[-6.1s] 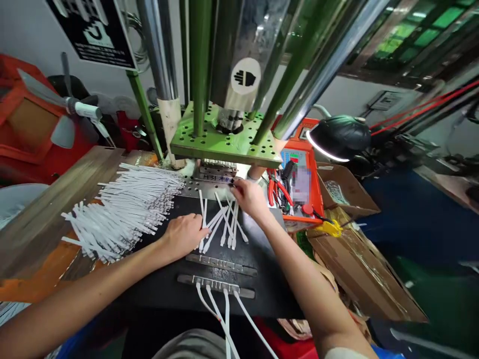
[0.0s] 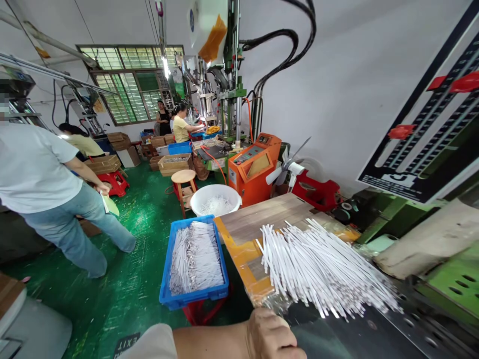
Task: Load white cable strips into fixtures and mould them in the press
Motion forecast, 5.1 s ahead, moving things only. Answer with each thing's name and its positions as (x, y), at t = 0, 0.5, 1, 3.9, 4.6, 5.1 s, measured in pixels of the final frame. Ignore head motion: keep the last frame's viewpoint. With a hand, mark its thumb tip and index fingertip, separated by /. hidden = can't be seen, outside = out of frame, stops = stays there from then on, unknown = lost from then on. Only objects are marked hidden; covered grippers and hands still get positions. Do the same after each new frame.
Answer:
left hand: outside/(299, 356) outside/(296, 355) outside outside unknown

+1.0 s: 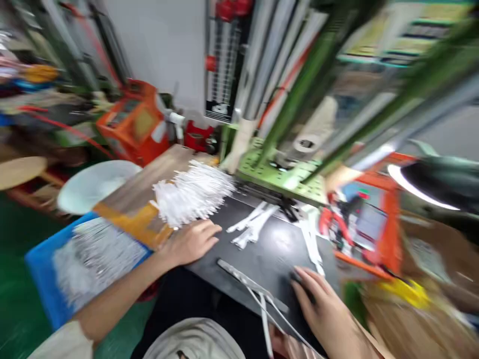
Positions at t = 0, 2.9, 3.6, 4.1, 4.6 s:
slotted metal fixture bar: hidden hidden hidden (286, 211) (271, 262)
left hand: (217, 242)/(223, 235) (263, 224)/(260, 219) unknown

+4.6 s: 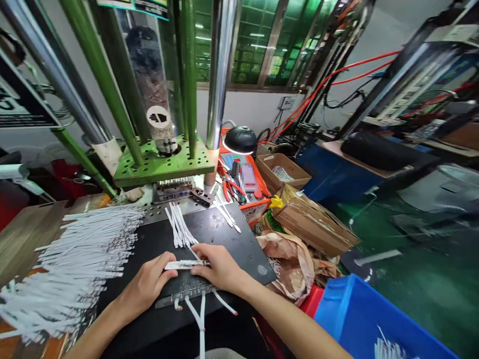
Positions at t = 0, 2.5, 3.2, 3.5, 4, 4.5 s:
slotted metal fixture bar: (186, 264) outside stops
red-handled cutters: (231, 188) hidden outside outside outside outside
left hand: (175, 265)/(174, 268) outside outside outside outside outside

